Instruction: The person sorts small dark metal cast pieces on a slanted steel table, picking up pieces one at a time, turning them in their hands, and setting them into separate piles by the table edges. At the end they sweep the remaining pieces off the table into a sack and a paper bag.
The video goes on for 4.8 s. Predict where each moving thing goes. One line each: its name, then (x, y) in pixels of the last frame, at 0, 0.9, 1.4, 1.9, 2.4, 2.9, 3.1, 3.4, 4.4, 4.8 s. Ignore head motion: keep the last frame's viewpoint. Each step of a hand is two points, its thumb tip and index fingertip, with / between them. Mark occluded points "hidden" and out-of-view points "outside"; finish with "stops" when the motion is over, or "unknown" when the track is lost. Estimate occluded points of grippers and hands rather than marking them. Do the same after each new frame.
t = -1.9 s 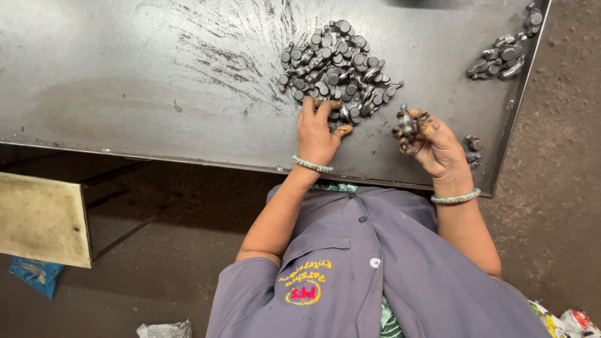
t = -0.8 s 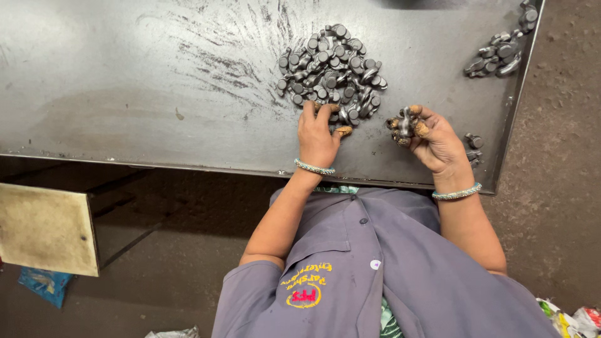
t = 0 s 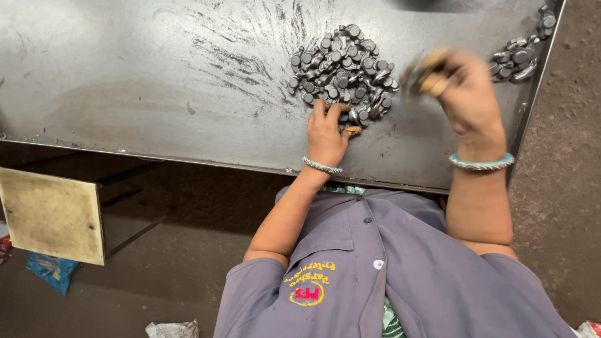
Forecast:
dark metal cast piece: hidden hidden (382, 110) (405, 126) (399, 136) hidden hidden hidden hidden hidden
dark metal cast piece: hidden hidden hidden (405, 111) (403, 113) (403, 113) (401, 118) (421, 121) hidden hidden
dark metal cast piece: hidden hidden hidden hidden hidden hidden hidden hidden (377, 127) (414, 127)
left hand: (346, 130)/(344, 109) (351, 131)/(344, 108) (355, 130)/(346, 108) (387, 141)/(377, 117) (384, 140)/(381, 133) (368, 134)/(365, 108) (369, 137)/(366, 108) (367, 137)/(367, 108) (348, 134)/(342, 107) (355, 134)/(351, 116)
right hand: (423, 81)/(422, 67) (403, 127)/(389, 114) (391, 115)/(384, 111) (424, 126)/(423, 105) (407, 134)/(405, 125) (410, 113)/(423, 90) (403, 124)/(414, 110) (431, 119)/(428, 110) (381, 139)/(383, 121) (421, 129)/(414, 120)

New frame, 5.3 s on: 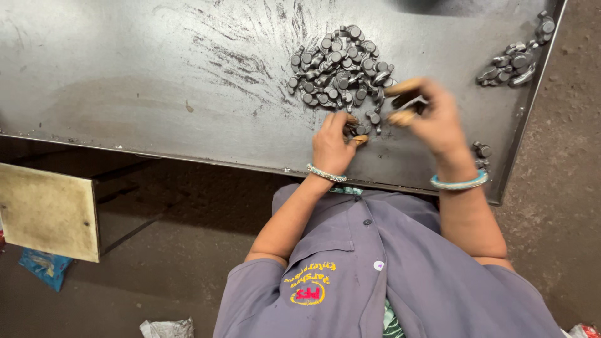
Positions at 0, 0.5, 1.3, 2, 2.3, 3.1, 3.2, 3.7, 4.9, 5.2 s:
dark metal cast piece: (375, 120) (390, 124) hidden hidden hidden hidden hidden hidden hidden hidden
dark metal cast piece: (361, 130) (360, 130) (368, 129) (389, 135) (393, 118) hidden hidden hidden hidden hidden
dark metal cast piece: hidden hidden hidden hidden hidden (402, 105) (407, 108) (425, 78) hidden hidden
dark metal cast piece: hidden hidden hidden hidden hidden (388, 101) (388, 101) (388, 101) (419, 74) hidden
left hand: (359, 138)/(351, 122) (357, 141)/(352, 120) (350, 126)/(345, 115) (375, 124)/(379, 116) (360, 119)/(359, 108) (351, 120)/(340, 86) stops
right hand: (391, 120)/(394, 96) (391, 127)/(394, 112) (392, 115)/(403, 93) (400, 125)/(389, 123) (402, 111)/(404, 98) (410, 106)/(415, 95) (417, 109)/(416, 102) (418, 100)/(427, 85) (411, 109)/(418, 89) (389, 127)/(379, 114)

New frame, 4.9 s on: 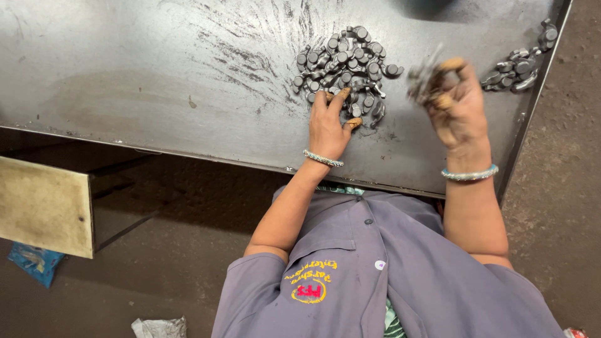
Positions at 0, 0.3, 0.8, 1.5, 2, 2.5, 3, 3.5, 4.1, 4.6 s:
dark metal cast piece: (377, 113) (380, 116) (409, 126) hidden hidden hidden hidden hidden hidden hidden
dark metal cast piece: hidden hidden (377, 90) (378, 90) (398, 122) hidden hidden hidden hidden hidden
dark metal cast piece: hidden hidden hidden hidden (369, 102) (366, 108) (399, 121) (384, 141) hidden hidden
dark metal cast piece: hidden hidden hidden hidden hidden hidden (356, 102) (356, 102) (375, 117) hidden
dark metal cast piece: hidden hidden hidden hidden hidden hidden (348, 118) (356, 123) (360, 135) (371, 129)
left hand: (353, 122)/(346, 91) (353, 122)/(345, 90) (353, 121)/(347, 89) (353, 121)/(345, 90) (356, 127)/(349, 98) (351, 131)/(344, 103) (354, 123)/(346, 105) (349, 115)/(347, 108) (358, 121)/(361, 115) (361, 122)/(355, 113)
right hand: (414, 111)/(422, 91) (390, 128)/(381, 116) (419, 124)/(411, 114) (379, 96)/(392, 84) (413, 110)/(415, 100) (371, 123)/(370, 102) (396, 130)/(407, 115) (395, 144)/(389, 128) (389, 114)/(380, 104) (385, 126)/(389, 118)

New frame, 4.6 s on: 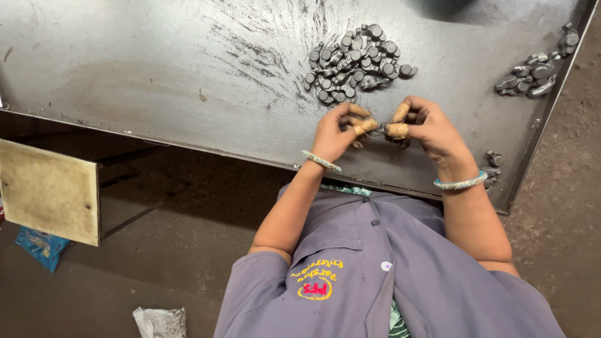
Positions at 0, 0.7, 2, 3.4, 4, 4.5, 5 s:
left hand: (370, 121)/(364, 112) (333, 105)/(317, 72) (338, 117)/(328, 90) (376, 129)/(377, 122) (368, 122)/(359, 102) (369, 130)/(364, 108) (383, 137)/(383, 116)
right hand: (394, 127)/(399, 119) (377, 133)/(376, 122) (375, 89)/(365, 76) (404, 132)/(410, 128) (396, 103)/(405, 96) (398, 129)/(402, 113) (409, 120)/(410, 118)

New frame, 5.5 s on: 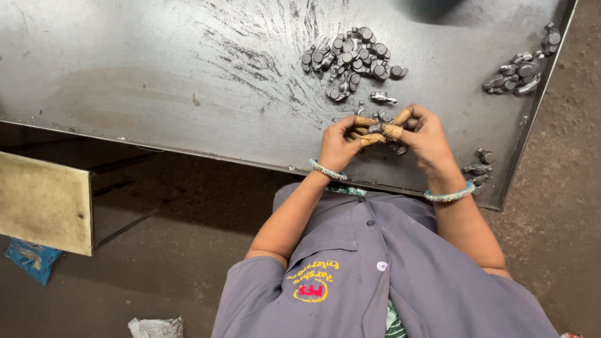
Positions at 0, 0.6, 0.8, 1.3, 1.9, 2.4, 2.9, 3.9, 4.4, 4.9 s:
dark metal cast piece: (382, 98) (375, 94) (390, 98) (395, 126) (419, 110) hidden hidden hidden hidden hidden
dark metal cast piece: hidden hidden hidden hidden (386, 119) (388, 118) (399, 133) hidden hidden hidden
left hand: (376, 137)/(372, 122) (356, 133)/(353, 108) (366, 131)/(357, 101) (382, 129)/(379, 119) (359, 122)/(358, 115) (369, 129)/(362, 109) (379, 139)/(380, 122) (372, 135)/(375, 120) (362, 125)/(347, 86) (321, 102)/(318, 47)
right hand: (391, 125)/(398, 120) (378, 102)/(374, 91) (394, 100)/(402, 90) (409, 117)/(407, 113) (418, 114)/(428, 105) (398, 123)/(405, 114) (410, 124)/(409, 120) (417, 103)/(406, 109) (424, 85)/(436, 81) (373, 129)/(389, 119)

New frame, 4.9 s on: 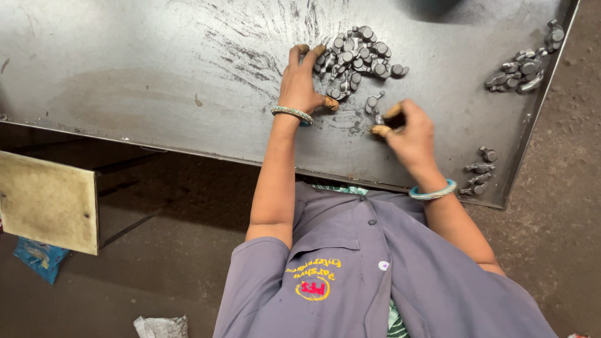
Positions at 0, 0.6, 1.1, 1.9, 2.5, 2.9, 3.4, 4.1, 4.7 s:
dark metal cast piece: (379, 120) (397, 132) hidden hidden hidden hidden hidden hidden hidden
dark metal cast piece: (372, 102) (372, 102) (371, 103) (404, 124) hidden hidden hidden hidden hidden
dark metal cast piece: (398, 70) (398, 70) (398, 70) (398, 70) (392, 72) (413, 109) (404, 137) hidden hidden
dark metal cast piece: hidden hidden hidden hidden (382, 78) (402, 120) (399, 119) (416, 128) (408, 134)
pile of dark metal cast pieces: (353, 60) (354, 60) (354, 61) (359, 72) (360, 73) (360, 73) (360, 73) (360, 73) (363, 81)
left hand: (323, 101)/(320, 47) (327, 99)/(324, 53) (328, 103)/(323, 60) (352, 130)/(335, 91) (351, 129)/(335, 92) (362, 132)/(342, 94) (361, 132)/(343, 95) (363, 134)/(346, 103) (367, 142)/(354, 111)
right hand: (374, 128)/(391, 118) (405, 124)/(399, 117) (356, 117)/(375, 97) (410, 120)/(406, 109) (380, 87)/(385, 70) (420, 113)/(421, 97) (419, 128)/(409, 122) (421, 129)/(427, 118) (411, 126)/(410, 112)

